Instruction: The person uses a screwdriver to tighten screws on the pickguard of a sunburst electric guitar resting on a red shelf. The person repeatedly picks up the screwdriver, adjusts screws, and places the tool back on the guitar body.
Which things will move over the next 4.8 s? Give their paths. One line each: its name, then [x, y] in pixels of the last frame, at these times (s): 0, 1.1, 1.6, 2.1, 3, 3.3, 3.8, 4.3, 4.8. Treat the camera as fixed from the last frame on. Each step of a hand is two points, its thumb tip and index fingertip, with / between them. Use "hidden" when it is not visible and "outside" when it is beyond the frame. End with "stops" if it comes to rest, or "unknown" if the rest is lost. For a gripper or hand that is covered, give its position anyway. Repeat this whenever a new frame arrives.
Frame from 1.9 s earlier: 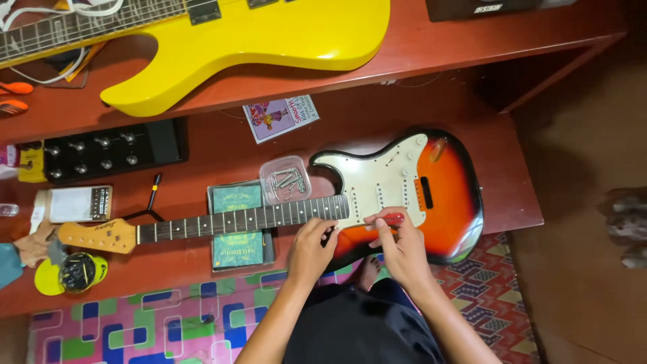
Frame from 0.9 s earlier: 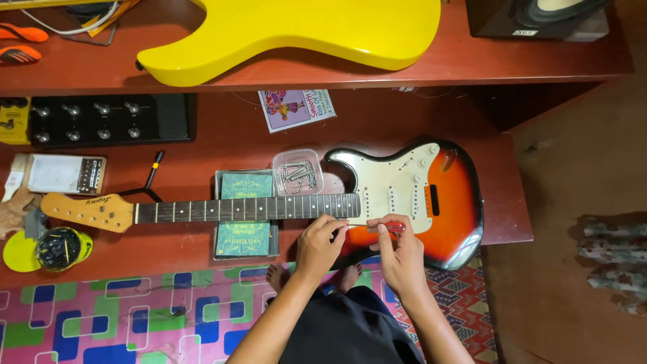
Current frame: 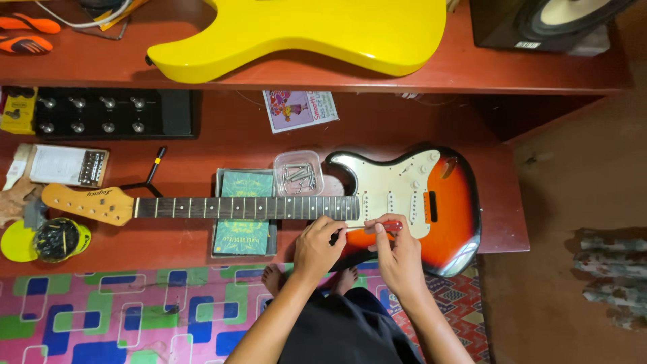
red-handled screwdriver: [380, 226] [372, 218] [371, 220] [368, 220] [368, 216] [368, 220] [369, 214] [365, 215] [363, 221]
left hand: [344, 230]/[345, 228] [341, 230]/[345, 227] [346, 232]/[348, 229] [345, 233]/[347, 229] [378, 221]/[383, 208] [376, 224]/[382, 215] [374, 220]/[380, 207] [375, 222]/[377, 208] [378, 227]/[377, 214]
right hand: [380, 224]/[377, 224] [371, 215]/[372, 215] [371, 218]/[370, 217] [374, 221]/[366, 214] [371, 222]/[369, 221] [373, 222]/[364, 220] [369, 221]/[369, 211] [369, 220]/[370, 214] [367, 223]/[370, 217]

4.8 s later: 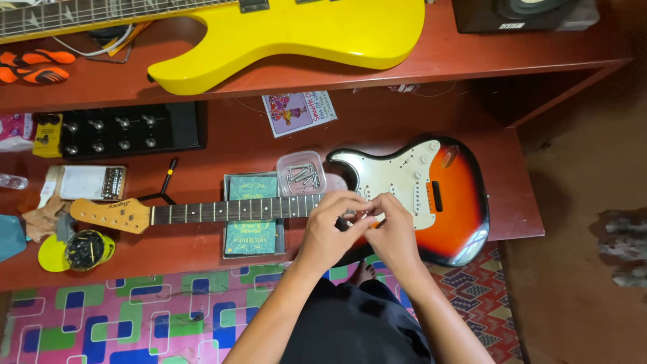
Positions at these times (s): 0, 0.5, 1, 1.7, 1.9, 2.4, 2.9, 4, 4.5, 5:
red-handled screwdriver: [361, 214] [359, 213] [364, 215] [364, 213] [362, 211] [369, 204] [295, 223] [263, 194] [274, 200] [278, 197]
left hand: [374, 219]/[372, 206] [368, 214]/[367, 202] [374, 219]/[375, 203] [378, 218]/[378, 199] [375, 211]/[369, 201] [380, 208]/[379, 186] [296, 228]/[298, 213] [263, 198]/[275, 191] [273, 198]/[285, 195] [278, 196]/[291, 192]
right hand: [367, 217]/[369, 211] [362, 214]/[365, 213] [374, 215]/[372, 210] [369, 214]/[365, 211] [371, 213]/[367, 212] [367, 210]/[374, 213] [349, 213]/[343, 208] [307, 181]/[308, 186] [305, 179]/[304, 181] [304, 184]/[301, 185]

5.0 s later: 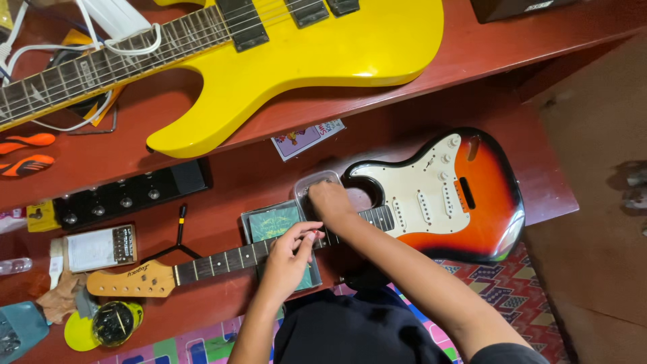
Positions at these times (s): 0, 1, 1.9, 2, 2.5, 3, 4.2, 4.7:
red-handled screwdriver: [311, 235] [364, 231] hidden hidden hidden hidden [523, 183] [523, 156]
left hand: [312, 234]/[323, 226] [362, 229]/[374, 223] [473, 211]/[464, 189] [472, 211]/[463, 190] [470, 214]/[462, 195] [470, 215]/[463, 193] [526, 170]/[517, 154] [462, 183]/[460, 176]
right hand: [324, 201]/[320, 203] [415, 201]/[413, 195] [468, 177]/[466, 174] [465, 176]/[463, 175] [457, 182]/[459, 184] [458, 181]/[457, 179] [519, 187]/[511, 183] [532, 149]/[523, 151]

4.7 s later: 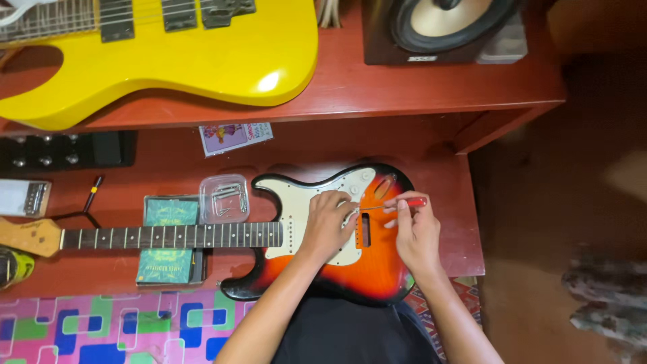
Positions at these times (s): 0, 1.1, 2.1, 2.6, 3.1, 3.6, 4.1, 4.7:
red-handled screwdriver: [398, 204] [385, 203] [376, 204] [372, 198] [372, 198] [376, 196] [374, 198] [371, 191]
left hand: [355, 217]/[356, 210] [354, 216]/[355, 212] [379, 219]/[376, 187] [379, 208]/[382, 187] [376, 206]/[381, 192] [376, 202]/[377, 191] [380, 206]/[386, 192] [373, 202]/[372, 187]
right hand: [407, 200]/[401, 200] [387, 199]/[386, 200] [372, 206]/[374, 204] [382, 206]/[375, 200] [374, 202]/[376, 199] [370, 213]/[369, 208] [377, 207]/[371, 196] [375, 203]/[373, 194]

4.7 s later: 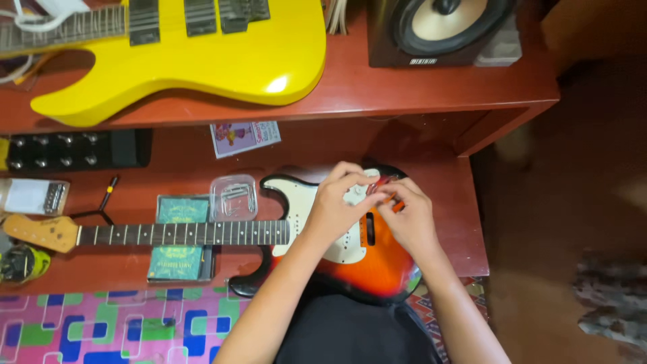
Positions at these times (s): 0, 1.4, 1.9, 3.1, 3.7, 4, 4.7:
red-handled screwdriver: [377, 186] [347, 179] [216, 238] [145, 218] [151, 226] [148, 230] [148, 241]
left hand: [379, 196]/[378, 181] [357, 183]/[365, 164] [211, 240]/[227, 230] [139, 217]/[156, 216] [144, 224]/[161, 224] [142, 230]/[159, 231] [139, 242]/[159, 240]
right hand: [381, 199]/[378, 190] [371, 205]/[372, 181] [300, 234]/[303, 229] [235, 211]/[242, 209] [235, 211]/[238, 210] stops

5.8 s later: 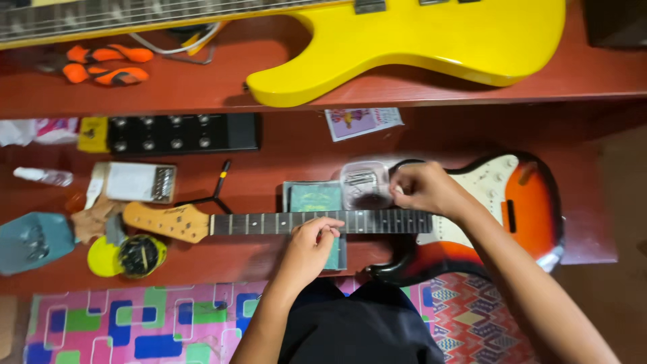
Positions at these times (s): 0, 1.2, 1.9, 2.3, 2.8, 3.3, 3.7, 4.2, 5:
red-handled screwdriver: [332, 231] hidden hidden [568, 243] [564, 252] [557, 249] [557, 253] stops
left hand: [327, 230]/[343, 227] [438, 259]/[447, 262] [459, 243]/[476, 240] [587, 248]/[610, 238] [489, 251]/[490, 244] stops
right hand: [393, 196]/[395, 189] [488, 252]/[488, 248] [498, 253]/[498, 243] [540, 253]/[532, 252] [571, 246]/[557, 248] [562, 242]/[550, 247] [560, 245]/[546, 248] [562, 247]/[547, 248] [556, 247]/[543, 248]

